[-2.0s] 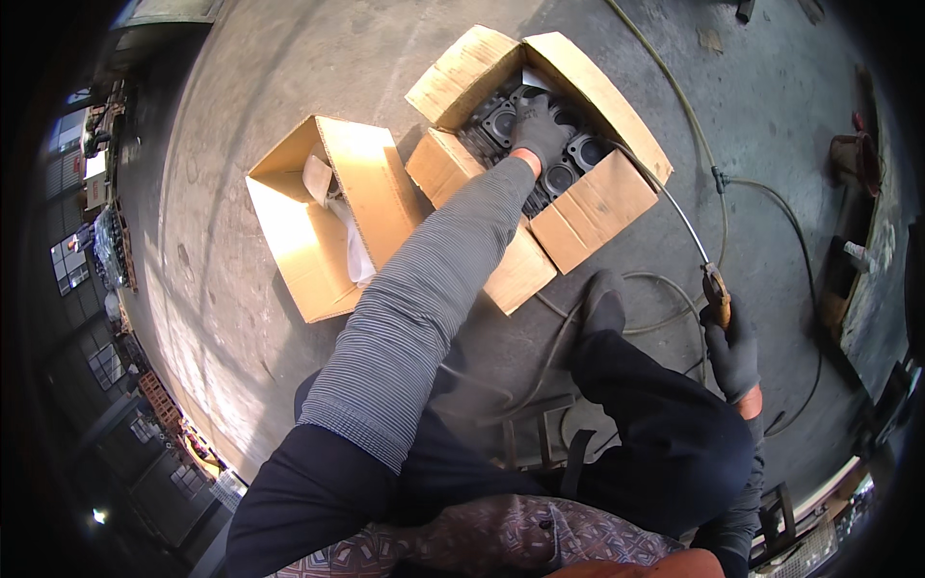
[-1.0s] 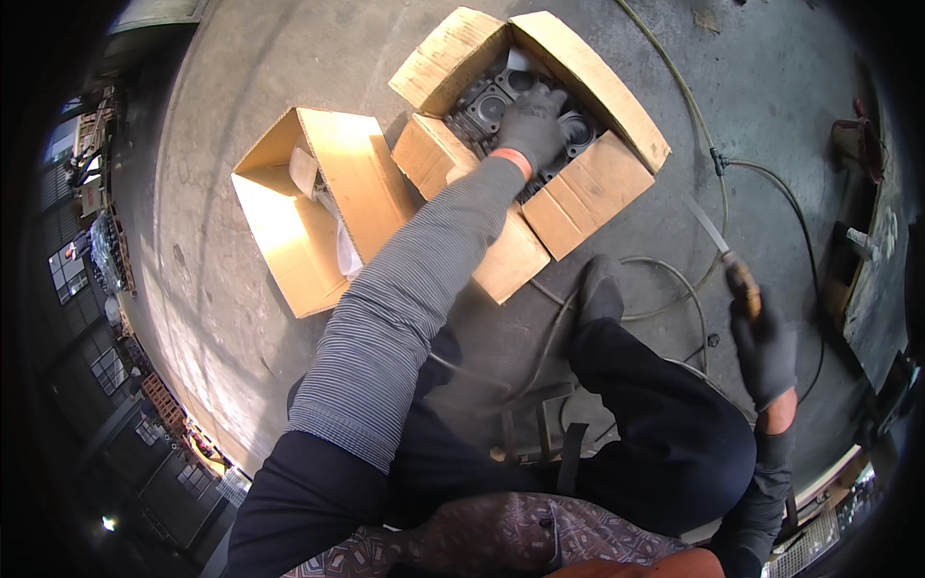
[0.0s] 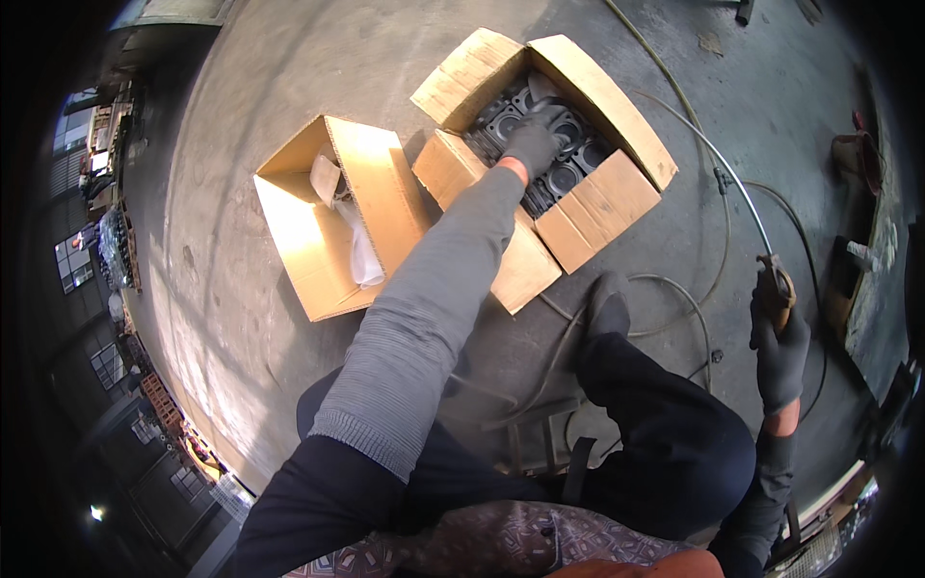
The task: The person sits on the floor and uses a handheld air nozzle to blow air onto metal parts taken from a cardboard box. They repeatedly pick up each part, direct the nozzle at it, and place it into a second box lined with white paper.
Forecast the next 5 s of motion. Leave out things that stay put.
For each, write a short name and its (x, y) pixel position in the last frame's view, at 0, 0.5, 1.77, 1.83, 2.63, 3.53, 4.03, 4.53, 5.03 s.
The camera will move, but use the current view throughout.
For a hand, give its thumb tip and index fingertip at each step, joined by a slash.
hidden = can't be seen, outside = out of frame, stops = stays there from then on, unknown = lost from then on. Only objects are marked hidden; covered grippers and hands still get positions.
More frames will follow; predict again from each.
air blow gun with long nozzle: (772, 263) (745, 258) (737, 265) (739, 264) (744, 355) (775, 243) (714, 200) (689, 182) (673, 183)
metal cylinder block: hidden hidden (562, 174) (562, 173) (511, 214) (329, 196) (352, 171) stops
left hand: (565, 140)/(558, 106) (575, 126)/(569, 119) (566, 181)/(568, 159) (561, 182)/(565, 161) (492, 203)/(496, 181) (333, 198)/(326, 183) (342, 182)/(343, 173) stops
right hand: (747, 319)/(752, 295) (731, 311)/(739, 267) (725, 314)/(732, 270) (725, 316)/(732, 271) (759, 403)/(764, 384) (756, 310)/(749, 280) (702, 256)/(697, 243) (685, 239)/(683, 203) (668, 242)/(666, 210)

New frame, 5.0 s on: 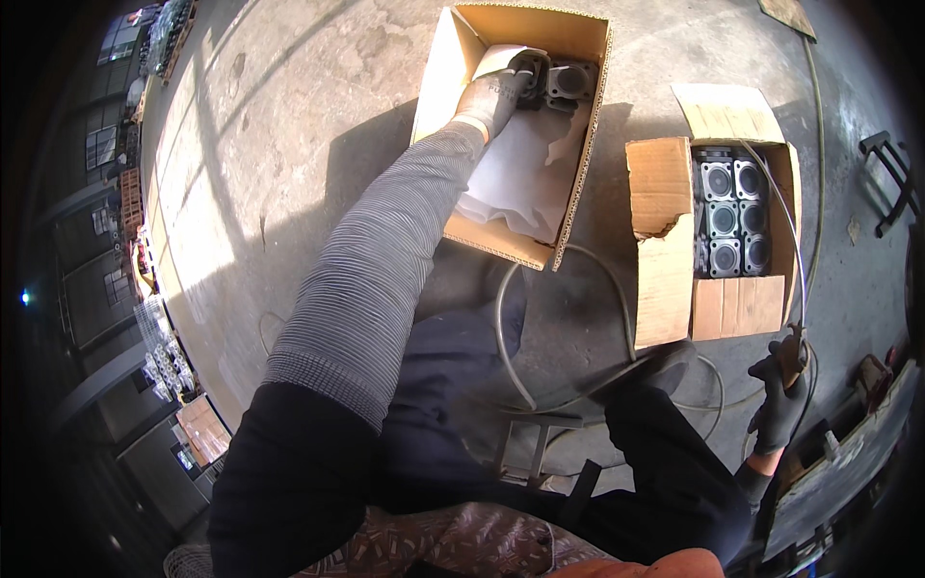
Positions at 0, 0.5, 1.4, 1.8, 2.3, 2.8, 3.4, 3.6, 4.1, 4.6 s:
left hand: (514, 94)/(522, 79) (514, 90)/(515, 85) (538, 81)/(523, 84) (528, 78)/(530, 72) (536, 82)/(532, 72) (537, 86)/(533, 72) (544, 93)/(537, 72) (545, 100)/(535, 80) (537, 99)/(528, 89) (528, 99)/(529, 103)
right hand: (768, 367)/(779, 342) (766, 368)/(774, 345) (766, 369)/(774, 347) (765, 366)/(771, 344) (767, 366)/(770, 346) (763, 357)/(768, 336) stops

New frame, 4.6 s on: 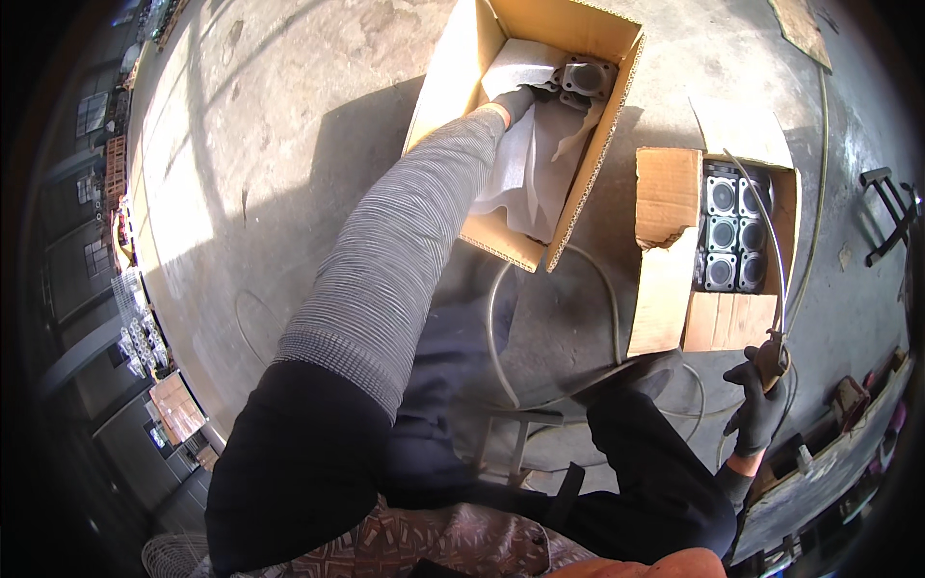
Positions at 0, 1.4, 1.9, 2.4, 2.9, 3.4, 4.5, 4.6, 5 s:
white lining paper: (526, 159) (535, 176) (534, 161) (524, 173) stops
left hand: (534, 90)/(534, 95) (541, 155)/(539, 143) (521, 113)/(517, 98) (530, 56)/(531, 46) (513, 55)/(521, 47) (521, 93)/(517, 93) (582, 107)/(590, 80) (582, 104)/(591, 78) (577, 96)/(595, 83)

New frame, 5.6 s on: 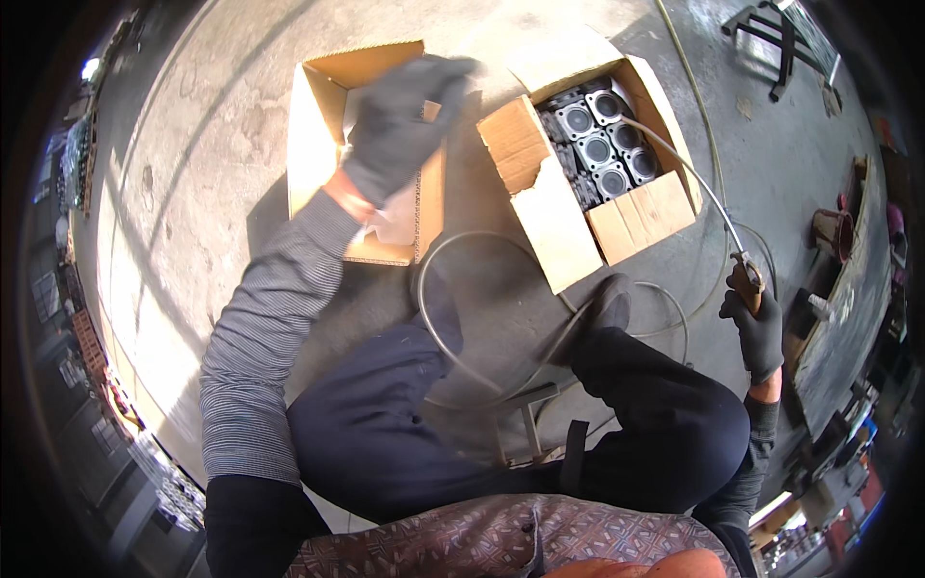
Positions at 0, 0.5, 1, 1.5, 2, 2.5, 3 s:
air blow gun with long nozzle: (744, 260) (712, 279) (736, 293) (746, 306) (734, 332) (787, 352) (758, 284)
metal cylinder block: hidden hidden (596, 139) (619, 150) (613, 148) (596, 183) (367, 166)
left hand: (464, 89)/(470, 73) (606, 121)/(592, 87) (608, 140)/(595, 130) (636, 173)/(631, 155) (617, 138)/(617, 122) (602, 160)/(614, 154) (369, 161)/(381, 130)
right hand: (731, 300)/(731, 279) (704, 311)/(706, 304) (733, 319)/(734, 301) (732, 331)/(731, 324) (737, 354)/(737, 337) (768, 378)/(777, 350) (740, 322)/(746, 287)

